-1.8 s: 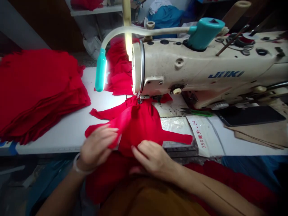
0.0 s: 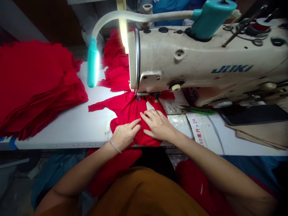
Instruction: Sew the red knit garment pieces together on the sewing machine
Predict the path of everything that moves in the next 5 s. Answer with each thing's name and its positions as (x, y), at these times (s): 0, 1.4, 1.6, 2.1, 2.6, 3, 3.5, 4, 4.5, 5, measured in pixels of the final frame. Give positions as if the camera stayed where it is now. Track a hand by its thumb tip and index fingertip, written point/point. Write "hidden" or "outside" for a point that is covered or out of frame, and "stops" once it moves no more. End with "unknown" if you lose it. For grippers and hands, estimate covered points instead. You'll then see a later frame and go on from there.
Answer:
red knit garment with straps: (136, 115) (136, 110) (136, 110) (137, 112) (138, 113) (137, 112) (136, 107) (133, 105) (133, 105) (131, 100)
left hand: (132, 130)/(138, 127) (132, 114)/(131, 113) (132, 115)/(129, 115) (138, 122)/(140, 120) (140, 125)/(141, 124) (135, 125)/(139, 124) (133, 111)/(137, 109) (131, 100)/(133, 97) (137, 111)/(133, 103) (136, 111)/(137, 105)
right hand: (143, 129)/(141, 115) (136, 139)/(142, 135) (134, 153)/(137, 137) (132, 161)/(130, 144) (133, 159)/(130, 145) (134, 155)/(132, 140) (139, 121)/(137, 114) (135, 118)/(135, 117) (142, 109)/(140, 107) (140, 110)/(137, 101)

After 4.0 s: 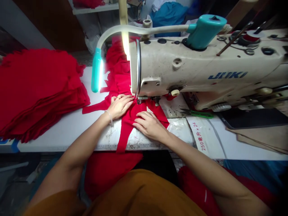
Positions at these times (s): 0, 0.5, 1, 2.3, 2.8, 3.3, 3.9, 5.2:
red knit garment with straps: (134, 108) (134, 108) (132, 103) (124, 86) (120, 82) stops
red knit garment panel: hidden hidden hidden hidden hidden hidden (116, 126) (143, 128)
left hand: (132, 104)/(134, 100) (138, 114)/(134, 107) (137, 115)/(138, 108) (131, 99)/(129, 93) (66, 80)/(61, 70) unknown
right hand: (136, 121)/(136, 120) (142, 112)/(141, 110) (141, 113)/(138, 105) unknown

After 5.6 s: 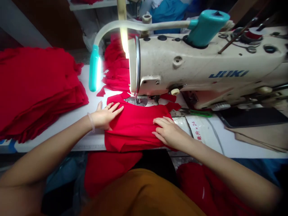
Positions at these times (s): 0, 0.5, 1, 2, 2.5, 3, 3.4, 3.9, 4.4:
red knit garment panel: (137, 126) (140, 128) (140, 128) (149, 131) (150, 129) stops
red knit piece with rounded ends: hidden hidden (129, 166) (115, 125) (122, 120) stops
left hand: (111, 130)/(123, 108) (122, 136)/(130, 126) (141, 153)/(141, 155) (134, 108)/(131, 108) (138, 104)/(136, 104) (138, 106)/(136, 101) (135, 129)/(140, 126) (134, 128)/(139, 128) (132, 130)/(140, 128)

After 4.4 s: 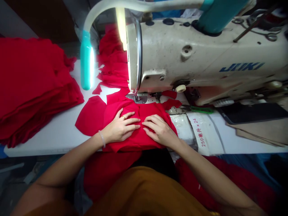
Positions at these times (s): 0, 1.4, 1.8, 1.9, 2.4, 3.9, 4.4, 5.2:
red knit garment panel: (148, 127) hidden (146, 113) (146, 112) (146, 120) (150, 114) (150, 116) (143, 118)
red knit piece with rounded ends: (120, 117) hidden (115, 110) (115, 109) (123, 128) (123, 127) (125, 126) (121, 130)
bunch of sewn red garments: (113, 47) (113, 47) (113, 47) (113, 47) (113, 47) hidden hidden (111, 41)
right hand: (146, 128)/(142, 123) (233, 109)/(230, 96) (219, 113)/(218, 99) (171, 120)/(166, 108) (144, 104)/(142, 99) (154, 133)/(136, 123) (156, 131)/(141, 119) (147, 141)/(144, 139)

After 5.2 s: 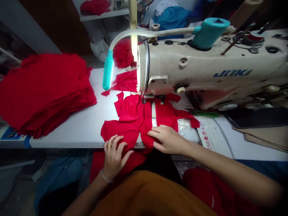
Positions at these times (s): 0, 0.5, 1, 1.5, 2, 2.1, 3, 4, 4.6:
red knit garment panel: (148, 118) (148, 126) (146, 128) (146, 128) (145, 125) (145, 126) (150, 124) (150, 123) (149, 117)
red knit piece with rounded ends: (128, 129) (129, 123) (131, 126) (130, 125) (131, 126) (131, 126) (134, 123) (132, 115) (131, 110)
left hand: (130, 151)/(126, 146) (103, 114)/(100, 115) (136, 128)/(131, 129) (130, 134)/(129, 133) (139, 146)/(142, 138) (138, 140)/(143, 132) (140, 142)/(146, 139) (138, 133)/(145, 128) (137, 116)/(143, 111)
right hand: (152, 139)/(150, 138) (130, 152)/(126, 148) (160, 166)/(156, 165) (150, 167)/(150, 165) (142, 164)/(140, 163) (142, 166)/(140, 164) (154, 147)/(148, 143) (149, 113)/(143, 107) (167, 148)/(172, 149)

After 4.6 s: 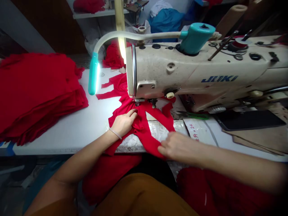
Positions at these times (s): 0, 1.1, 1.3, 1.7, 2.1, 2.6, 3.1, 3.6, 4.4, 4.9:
red knit garment panel: (142, 120) (140, 121) (141, 123) (141, 122) (141, 123) (140, 120) (138, 120) (138, 116) stops
red knit piece with rounded ends: (124, 113) (120, 114) (121, 116) (121, 117) (121, 117) (120, 117) (118, 111) (119, 105) (123, 103) (122, 101)
left hand: (130, 119)/(136, 114) (134, 128)/(131, 128) (137, 132)/(135, 131) (135, 134)/(137, 132) (134, 136)/(138, 134) (133, 138)/(137, 135) (132, 126)/(136, 123) (132, 112)/(135, 110) (134, 118)/(134, 115) (133, 113)/(136, 112)
right hand: (159, 152)/(164, 153) (129, 167)/(130, 144) (129, 167)/(129, 147) (130, 165)/(129, 149) (130, 164)/(129, 149) (142, 129)/(136, 122) (139, 116)/(136, 109) (137, 128)/(136, 118) (140, 114)/(139, 116) (138, 118)/(136, 111)

